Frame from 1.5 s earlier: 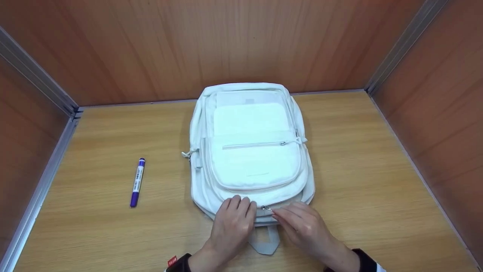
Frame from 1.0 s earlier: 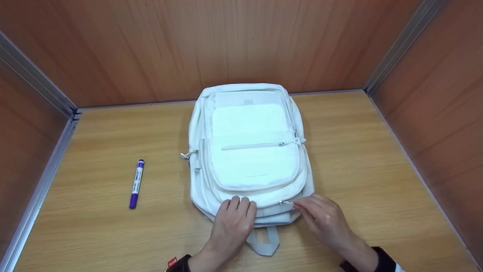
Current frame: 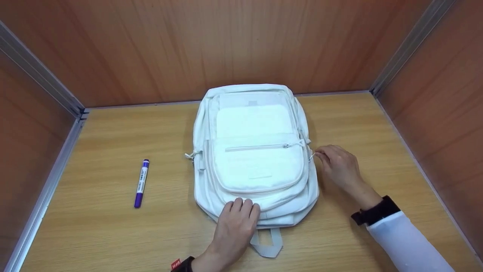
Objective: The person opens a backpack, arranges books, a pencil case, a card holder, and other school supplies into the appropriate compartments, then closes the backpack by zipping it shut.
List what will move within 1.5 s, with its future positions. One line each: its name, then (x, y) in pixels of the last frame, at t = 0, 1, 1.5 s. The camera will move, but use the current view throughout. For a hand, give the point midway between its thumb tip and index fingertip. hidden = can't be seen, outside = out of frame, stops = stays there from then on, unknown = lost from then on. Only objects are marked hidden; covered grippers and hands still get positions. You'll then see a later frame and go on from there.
right hand: (313, 153) (303, 125) unknown

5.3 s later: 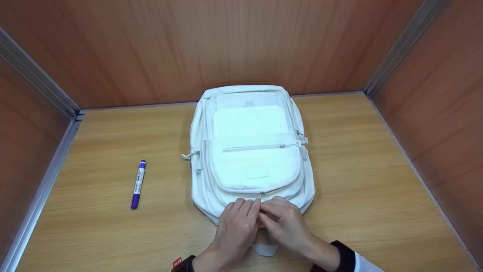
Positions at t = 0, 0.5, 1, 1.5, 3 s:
left hand: (256, 206) (253, 205) (242, 204) (206, 193) unknown
right hand: (252, 211) (271, 191) (279, 185) (280, 185) unknown

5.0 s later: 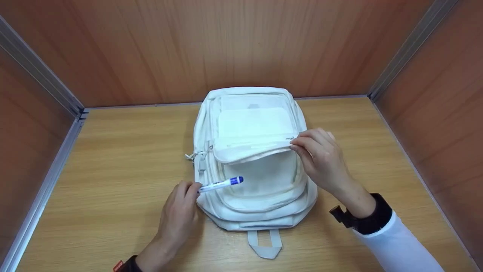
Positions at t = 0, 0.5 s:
left hand: (194, 191) (230, 171)

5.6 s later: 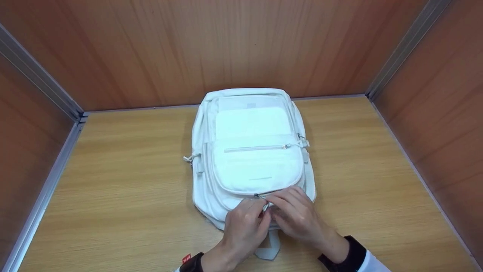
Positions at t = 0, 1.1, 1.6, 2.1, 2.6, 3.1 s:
left hand: (267, 210) (247, 194) (243, 194) stops
right hand: (265, 203) (264, 206) (270, 207) (304, 190) (312, 157) (304, 134)

